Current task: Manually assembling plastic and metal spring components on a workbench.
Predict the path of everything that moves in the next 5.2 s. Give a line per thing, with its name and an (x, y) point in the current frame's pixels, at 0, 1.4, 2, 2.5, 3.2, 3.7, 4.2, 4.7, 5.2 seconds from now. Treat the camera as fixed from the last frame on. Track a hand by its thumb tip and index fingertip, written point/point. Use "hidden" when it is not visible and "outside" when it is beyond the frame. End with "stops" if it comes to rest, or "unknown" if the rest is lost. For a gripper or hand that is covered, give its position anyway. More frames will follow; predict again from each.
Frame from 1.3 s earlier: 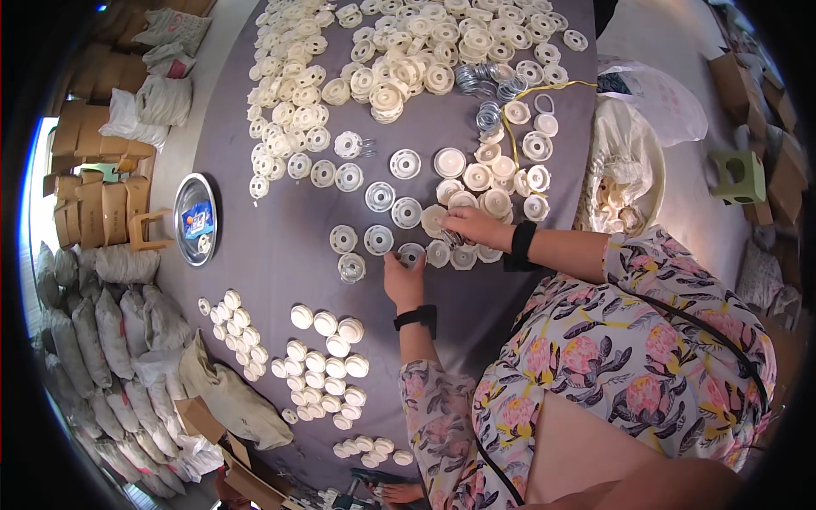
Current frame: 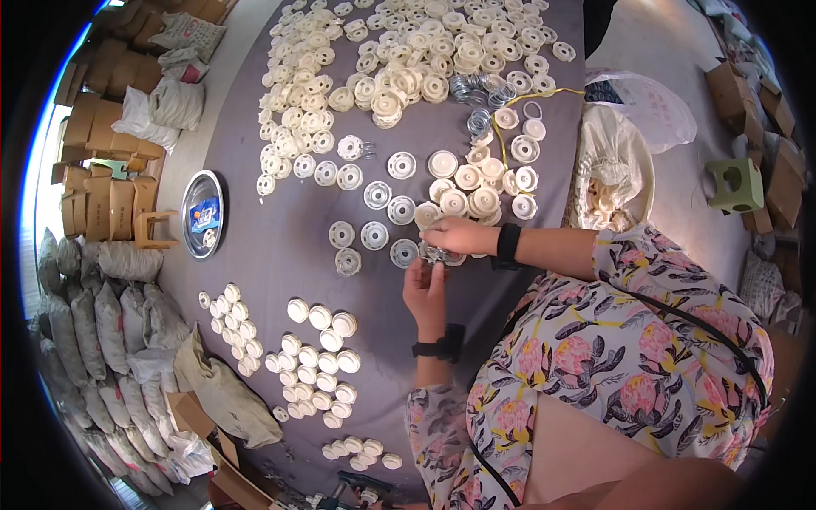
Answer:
bunch of metal springs: (479, 122) (479, 122) (479, 122) (488, 153) (458, 212) (449, 266) (448, 273) (446, 271) (429, 212)
metal coil spring: (432, 251) (398, 210) stops
white scalloped plastic cap: (455, 258) (455, 258) (455, 258) (455, 258) (455, 258) (448, 291) hidden hidden hidden
round white plastic housing: (525, 149) (525, 149) (537, 160) (504, 146) stops
left hand: (439, 266)/(430, 260) (415, 231)/(405, 216) (461, 154)/(451, 144) (492, 168)/(476, 143) (441, 262)/(445, 262) (460, 288)/(431, 270) (464, 275)/(447, 279) (460, 280)/(439, 282) (407, 267)/(433, 289)
right hand: (421, 236)/(434, 246) (403, 204)/(407, 202) (541, 156)/(542, 172) (503, 142)/(500, 144) (456, 187)/(450, 198) (436, 248)/(439, 257) (430, 250)/(437, 255) (430, 254)/(440, 264) (433, 187)/(428, 201)

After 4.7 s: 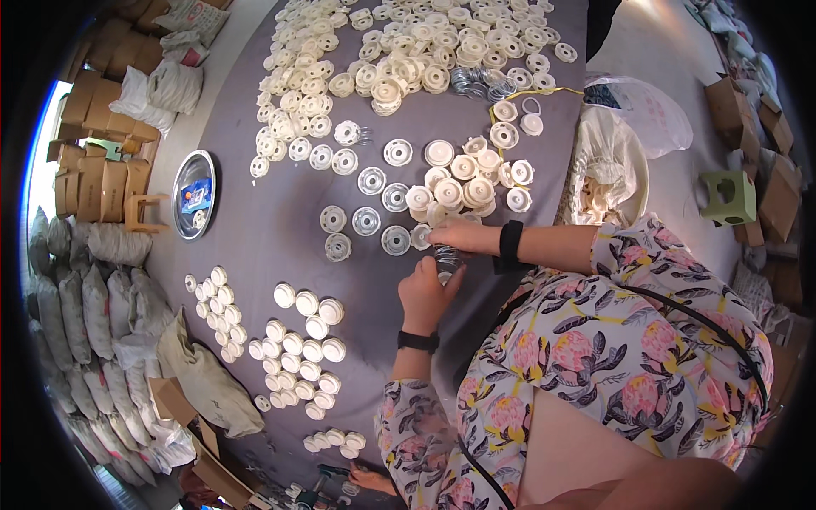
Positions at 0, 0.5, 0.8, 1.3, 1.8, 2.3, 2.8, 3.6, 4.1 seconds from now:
bunch of metal springs: (445, 259) (429, 196) (447, 214) (426, 220) (448, 187) (479, 213) (474, 194) (443, 221) (445, 214)
metal coil spring: hidden (431, 260) (331, 239) (336, 246) stops
metal coil spring: hidden hidden hidden hidden (445, 245) (352, 202) (348, 181) (350, 172) (350, 172)
white perforated plastic disc: (344, 161) (344, 161) (344, 161) (344, 161) (344, 161) (344, 161) (349, 178) (350, 172) (350, 172)
left hand: (460, 268)/(438, 270) (405, 251)/(432, 275) (341, 230)/(339, 248) (423, 227)/(405, 218) (426, 245)/(438, 241) (370, 192)/(361, 195) (354, 193)/(346, 188) (446, 227)/(434, 222) (456, 221)/(434, 208)
right hand: (429, 239)/(439, 252) (435, 169)/(429, 184) (445, 185)/(440, 201) (423, 192)/(421, 205) (447, 167)/(442, 182) (468, 190)/(463, 204) (469, 169)/(461, 186) (434, 196)/(438, 212) (437, 189)/(441, 196)

